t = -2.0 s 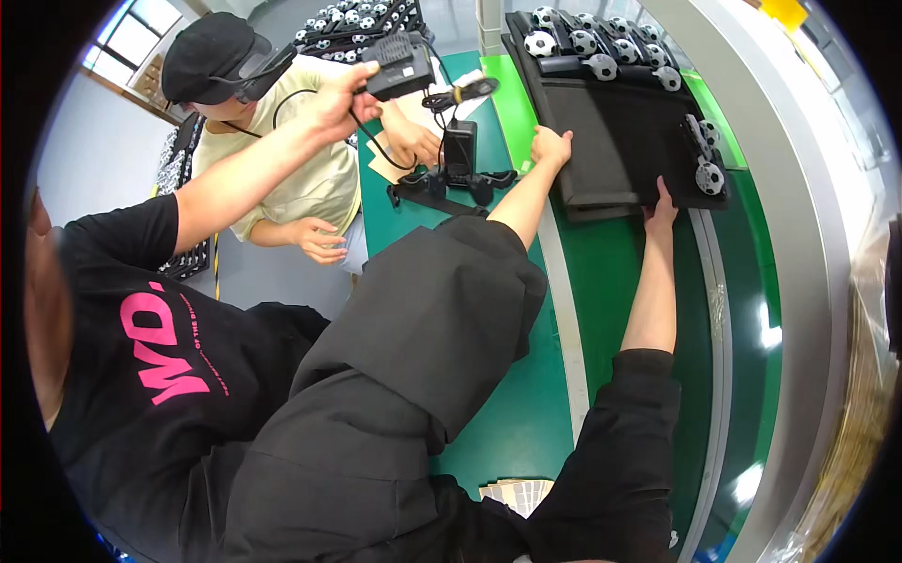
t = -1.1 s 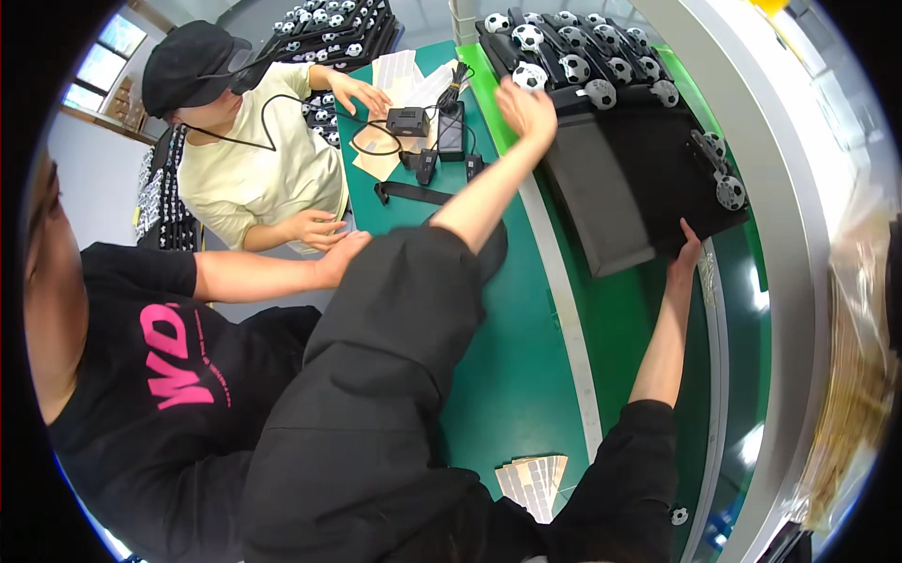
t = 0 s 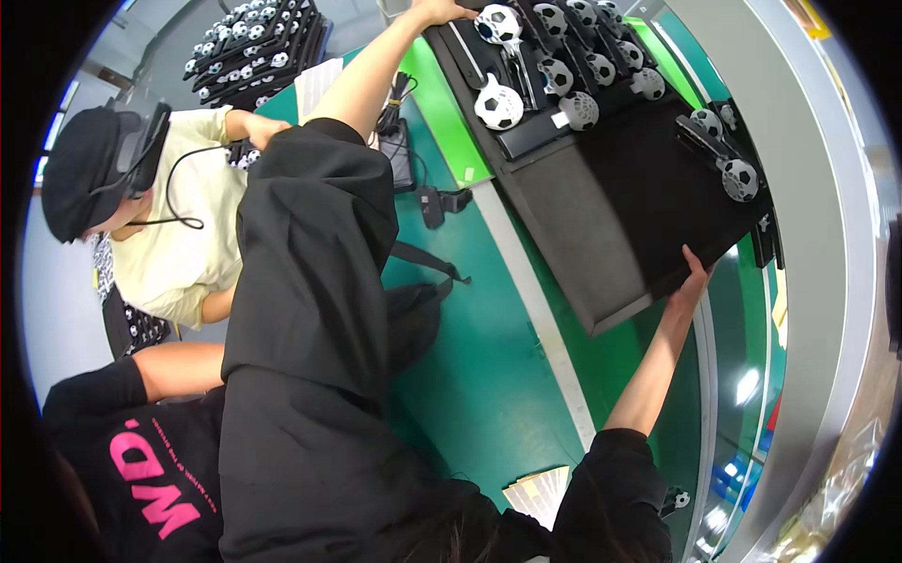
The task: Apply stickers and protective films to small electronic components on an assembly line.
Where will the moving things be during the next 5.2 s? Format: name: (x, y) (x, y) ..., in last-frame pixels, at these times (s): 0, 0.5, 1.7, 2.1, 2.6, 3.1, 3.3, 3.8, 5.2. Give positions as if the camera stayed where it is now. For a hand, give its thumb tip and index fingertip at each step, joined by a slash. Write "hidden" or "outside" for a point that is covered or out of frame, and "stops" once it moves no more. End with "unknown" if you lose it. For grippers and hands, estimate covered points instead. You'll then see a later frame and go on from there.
black foam tray: (599, 169) (589, 155) (600, 99) (584, 128) (598, 147) (588, 144) (596, 150) (592, 151) (571, 166)
stack of gray sticker sheets: (538, 495) (538, 495) (538, 495) (538, 495) (538, 495) (538, 495) (443, 155) (395, 216) (383, 225)
black device with soccer-ball head: (723, 162) (723, 162) (723, 162) (723, 162) (723, 162) (723, 162) (723, 162) (723, 162) (527, 133)
left hand: (467, 19)/(455, 18) (465, 14)/(452, 11) outside (472, 15)/(480, 13) (361, 224)/(367, 224) (441, 188)/(445, 186) (464, 172)/(453, 139) (399, 237)/(377, 209) (530, 121)/(543, 114)
right hand: (684, 250)/(700, 237) (688, 247)/(700, 236) (676, 184)/(697, 181) (664, 217)/(680, 216) (656, 235)/(666, 227) (650, 241)/(655, 235) (668, 237)/(669, 234) (636, 249)/(642, 242) (481, 201)/(487, 189)

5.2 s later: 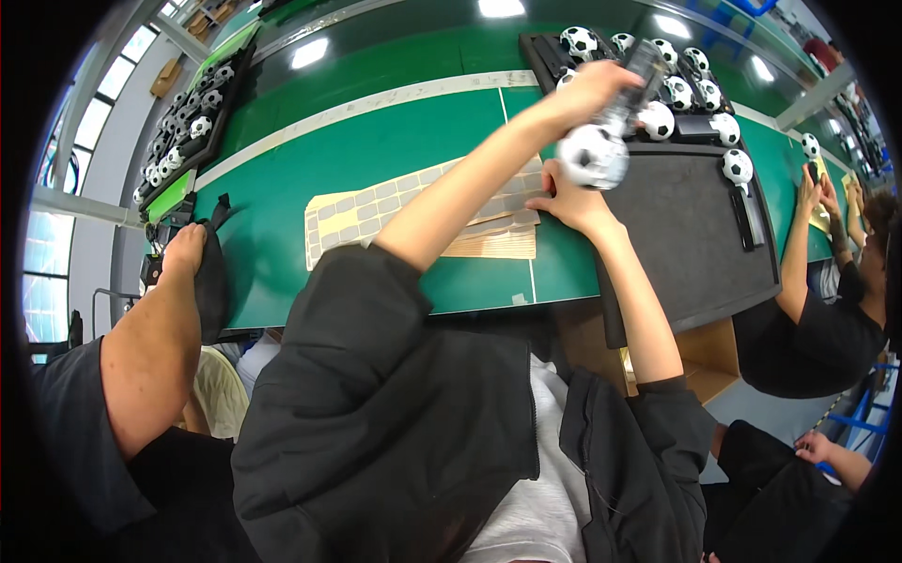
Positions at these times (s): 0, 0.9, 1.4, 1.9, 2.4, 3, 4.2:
black device with soccer-ball head: (613, 120) (477, 191) (444, 211) (430, 239) (431, 252) (420, 257) (446, 10)
small gray sticker: hidden (554, 138) (509, 189) (459, 245) (465, 258) (467, 258) hidden
left hand: (634, 79)/(643, 86) (487, 166)/(503, 144) (462, 251)/(480, 171) (481, 285)/(483, 205) (500, 281)/(486, 219) (488, 289)/(489, 213) (466, 37)/(471, 20)
right hand: (540, 202)/(551, 188) (561, 143)/(567, 136) (502, 186)/(513, 187) (470, 239)/(484, 245) (477, 251)/(489, 256) (474, 253)/(496, 262) (519, 198)/(526, 184)

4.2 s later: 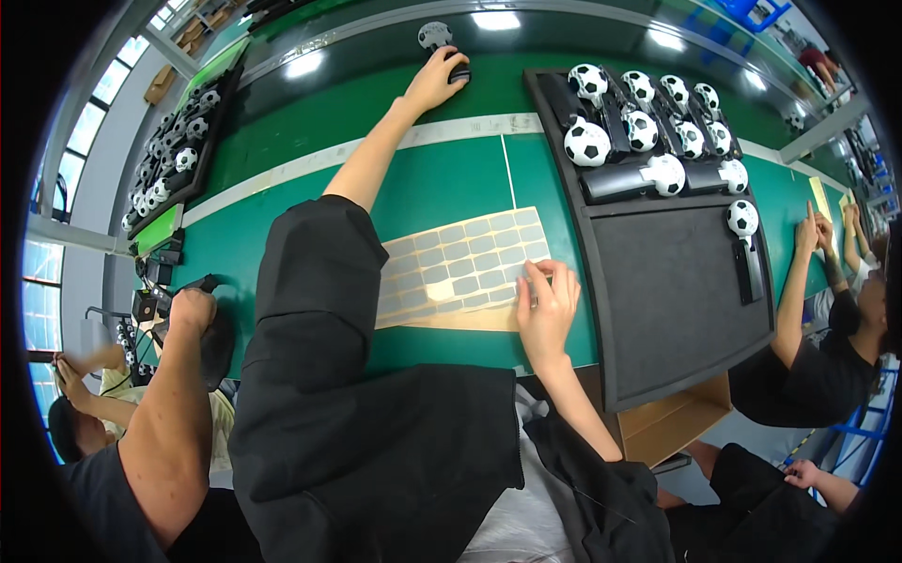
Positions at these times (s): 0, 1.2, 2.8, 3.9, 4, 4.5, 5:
black device with soccer-ball head: (445, 53) (431, 90) stops
black device with soccer-ball head: (575, 124) (491, 175) (329, 214) (274, 233) (267, 239) (259, 224) (433, 63)
small gray sticker: hidden (576, 188) (378, 205) (357, 206) (363, 208) (355, 180) hidden
left hand: (467, 81)/(472, 62) (497, 114)/(510, 109) (420, 232)/(379, 170) (404, 232)/(371, 163) (402, 242)/(370, 175) (374, 201)/(356, 155) (464, 78)/(461, 63)
right hand: (522, 284)/(530, 270) (582, 187)/(593, 182) (372, 177)/(390, 184) (367, 186)/(377, 161) (365, 183)/(376, 148) (363, 152)/(362, 118) (523, 263)/(529, 250)

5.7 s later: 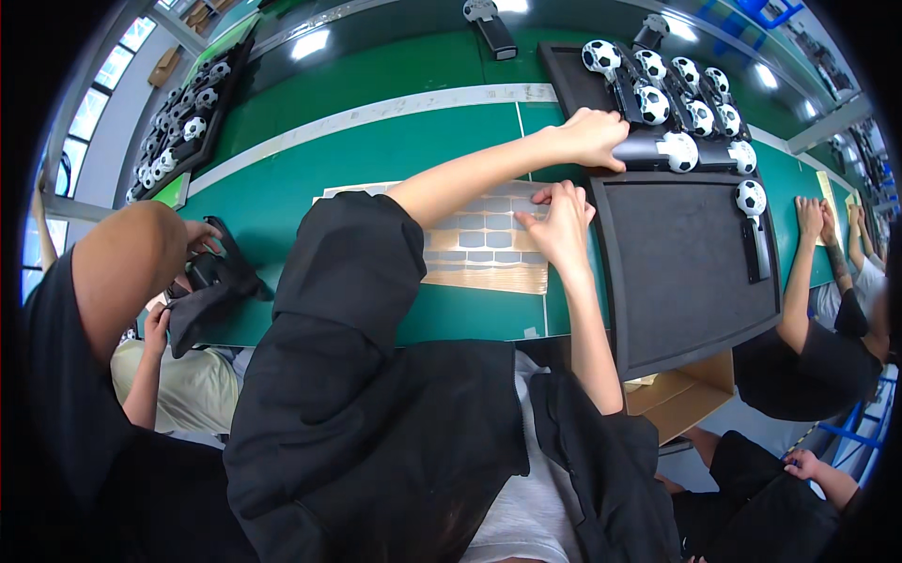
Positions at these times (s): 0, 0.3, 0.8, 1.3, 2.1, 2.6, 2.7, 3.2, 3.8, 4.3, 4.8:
black device with soccer-ball head: (655, 151) (604, 125) (208, 191) (137, 152) (226, 158) (249, 152) (253, 150) (273, 142) (300, 136) (443, 88) (489, 13)
small gray sticker: hidden (525, 215) (493, 65) (424, 42) (382, 113) (378, 117) (376, 117) (375, 117) (373, 115) (477, 50) hidden
left hand: (619, 161)/(609, 134) (635, 106)/(610, 70) (433, 82)/(476, 55) (354, 102)/(376, 47) (431, 129)/(375, 95) (427, 127)/(376, 98) (426, 129)/(378, 98) (409, 126)/(379, 97) (395, 117)/(376, 97) (490, 68)/(470, 42) (509, 33)/(507, 20)
right hand: (528, 216)/(538, 207) (518, 225)/(522, 219) (501, 64)/(512, 49) (411, 38)/(423, 44) (388, 94)/(399, 104) (382, 97)/(395, 106) (381, 96)/(394, 105) (381, 99)/(396, 109) (368, 109)/(390, 114) (507, 74)/(513, 73) (520, 204)/(533, 185)

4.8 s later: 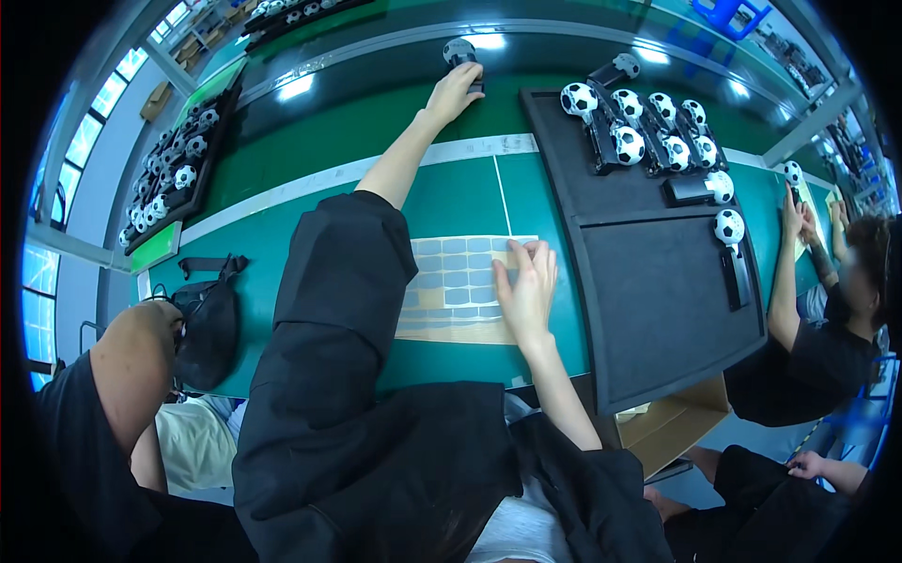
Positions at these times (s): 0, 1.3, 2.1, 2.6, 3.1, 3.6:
black device with soccer-ball head: (465, 65) (534, 90) (471, 105) (441, 318) (449, 372) (434, 416)
small gray sticker: hidden hidden (473, 60) (455, 325) (461, 361) (454, 349)
left hand: (485, 84)/(483, 70) (501, 178)/(510, 188) (494, 87)/(453, 63) (481, 325)/(432, 289) (467, 384)/(453, 344) (467, 436)/(463, 365)
right hand: (503, 262)/(514, 243) (502, 274)/(514, 255) (527, 231)/(535, 212) (474, 357)/(472, 338) (498, 371)/(480, 378) (480, 366)/(470, 366)

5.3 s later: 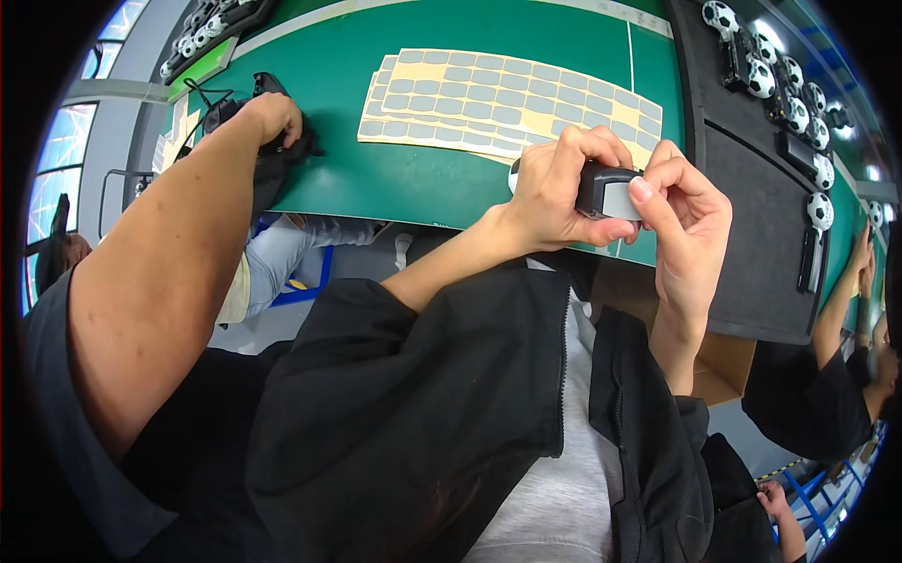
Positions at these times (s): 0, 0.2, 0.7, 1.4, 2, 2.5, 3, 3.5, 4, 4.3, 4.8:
black device with soccer-ball head: (598, 190) (600, 190) (605, 190) (614, 188) (627, 153) outside outside outside stops
black device with soccer-ball head: (726, 32) (726, 32) (726, 32) (726, 32) (726, 32) (726, 32) (726, 32) (726, 32) (714, 17) outside (643, 3)
small gray sticker: (620, 201) (621, 200) (622, 199) (617, 196) (615, 161) hidden hidden hidden hidden hidden hidden
small gray sticker: hidden hidden hidden hidden hidden hidden hidden hidden (653, 104) (664, 108) outside
right hand: (628, 192)/(635, 199) (628, 189)/(636, 197) (636, 188)/(641, 201) (628, 189)/(640, 195) (634, 160)/(649, 135) (654, 148)/(671, 129) (662, 124)/(676, 108) (651, 122)/(665, 105) (642, 117)/(650, 106) (665, 116)/(679, 117) outside

